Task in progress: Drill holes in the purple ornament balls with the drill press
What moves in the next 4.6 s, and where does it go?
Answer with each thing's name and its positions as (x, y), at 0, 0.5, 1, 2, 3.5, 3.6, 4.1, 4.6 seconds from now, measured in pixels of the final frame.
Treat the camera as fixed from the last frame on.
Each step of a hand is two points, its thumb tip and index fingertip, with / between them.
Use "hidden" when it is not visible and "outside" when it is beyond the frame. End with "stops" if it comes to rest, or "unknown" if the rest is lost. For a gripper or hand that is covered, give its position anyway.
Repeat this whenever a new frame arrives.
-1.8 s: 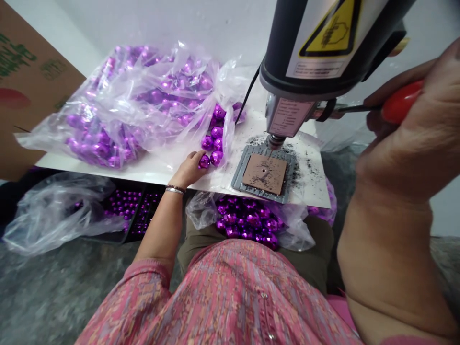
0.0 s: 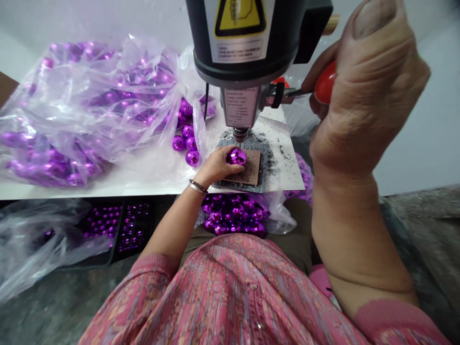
purple ornament ball: (192, 157) (192, 157) (192, 157) (192, 157) (195, 157) (196, 157) (220, 161) (236, 160)
drill press lever with red knob: (323, 85) (317, 107) (305, 128) (286, 150) (317, 111) (315, 112) (310, 116) (312, 115)
left hand: (241, 168)/(238, 148) (244, 170)/(242, 153) (244, 169)/(243, 155) (245, 169)/(243, 151) (203, 163)/(196, 151) (203, 165)/(194, 146) (228, 167)/(223, 147) (239, 169)/(235, 149)

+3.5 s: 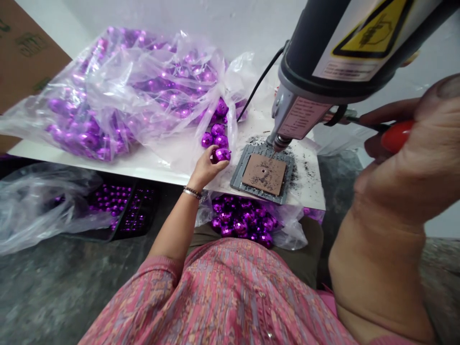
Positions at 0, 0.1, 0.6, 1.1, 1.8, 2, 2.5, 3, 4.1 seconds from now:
purple ornament ball: (222, 154) (224, 155) (250, 163) (263, 165) (268, 164) (269, 166) (269, 165) (268, 166) (248, 201)
drill press lever with red knob: (392, 135) (391, 136) (386, 138) (389, 138) (374, 148) (366, 149) (359, 159) (351, 163) (393, 137)
left hand: (227, 161)/(221, 149) (227, 163)/(222, 144) (253, 171)/(251, 151) (262, 175)/(261, 155) (268, 176)/(268, 160) (267, 176)/(268, 161) (267, 175)/(269, 160) (269, 176)/(269, 162) (248, 216)/(256, 188)
right hand: (448, 84)/(374, 140) (451, 84)/(368, 139) (457, 84)/(350, 125) (427, 80)/(372, 141) (407, 106)/(348, 147) (385, 120)/(342, 157) (367, 144)/(329, 161) (363, 152)/(321, 162) (457, 69)/(387, 136)

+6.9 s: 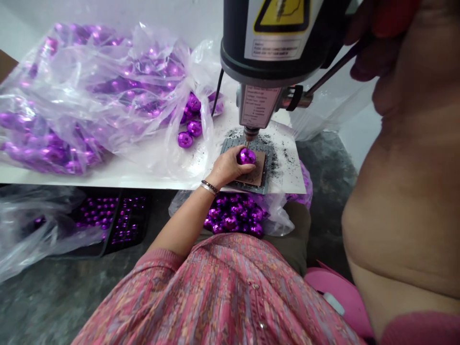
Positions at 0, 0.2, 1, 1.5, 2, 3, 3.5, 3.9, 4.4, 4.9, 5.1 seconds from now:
purple ornament ball: (247, 157) (247, 158) (247, 158) (247, 159) (245, 161) (229, 204) (225, 209) hidden hidden hidden hidden
purple ornament ball: (185, 140) (185, 140) (185, 140) (185, 140) (185, 140) (185, 140) (185, 140) (183, 140) (183, 138) (222, 155) (233, 156)
drill press lever with red knob: hidden (355, 87) (321, 144) (311, 150) (343, 108) (352, 104) (346, 109) (342, 113) (337, 117) (335, 113) (338, 111)
left hand: (251, 167)/(247, 149) (251, 167)/(247, 149) (252, 166)/(249, 148) (253, 166)/(248, 151) (250, 170)/(247, 152) (236, 219)/(237, 189) (233, 224)/(235, 195) (184, 148)/(181, 140) (192, 144)/(186, 133) (224, 161)/(222, 146) (236, 163)/(234, 145)

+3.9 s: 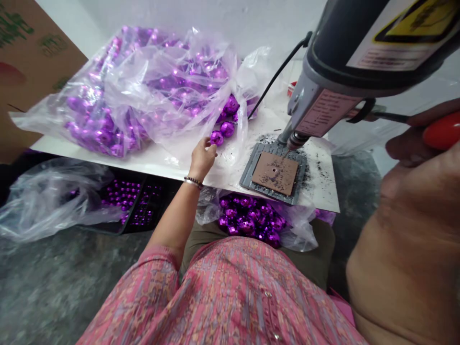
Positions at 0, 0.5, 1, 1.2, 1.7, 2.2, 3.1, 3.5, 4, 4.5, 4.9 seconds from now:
purple ornament ball: (216, 138) (216, 136) (255, 158) (266, 160) (271, 162) (277, 164) (277, 164) (277, 164) (275, 165) (257, 163) (258, 188)
drill press lever with red knob: (437, 129) (429, 133) (433, 128) (438, 126) (439, 125) (432, 128) (390, 163) (361, 172) (456, 106) (447, 115) (448, 113)
left hand: (216, 145)/(213, 138) (223, 143)/(219, 131) (257, 164)/(254, 149) (268, 167)/(266, 150) (271, 173)/(272, 153) (277, 176)/(279, 156) (275, 175)/(279, 157) (278, 175)/(280, 158) (278, 176)/(279, 159) (258, 175)/(256, 157) (260, 202)/(261, 176)

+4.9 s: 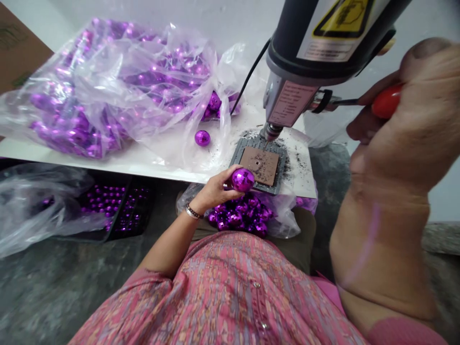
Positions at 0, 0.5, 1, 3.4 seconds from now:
purple ornament ball: (203, 138) (203, 138) (206, 137) (258, 158)
left hand: (245, 194)/(245, 170) (216, 167)/(218, 156) (210, 138)/(207, 132) (261, 169)/(261, 151)
right hand: (454, 45)/(370, 79) (435, 44)/(374, 90) (440, 47)/(377, 104) unknown

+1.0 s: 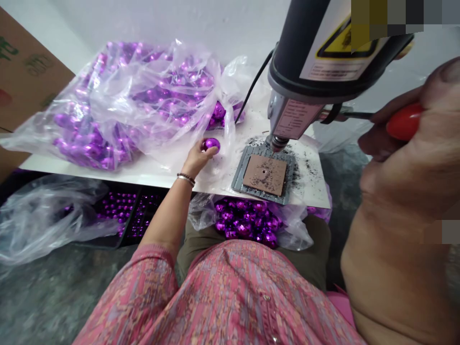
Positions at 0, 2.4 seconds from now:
purple ornament ball: (211, 146) (265, 166)
left hand: (215, 147)/(212, 141) (268, 177)/(268, 158)

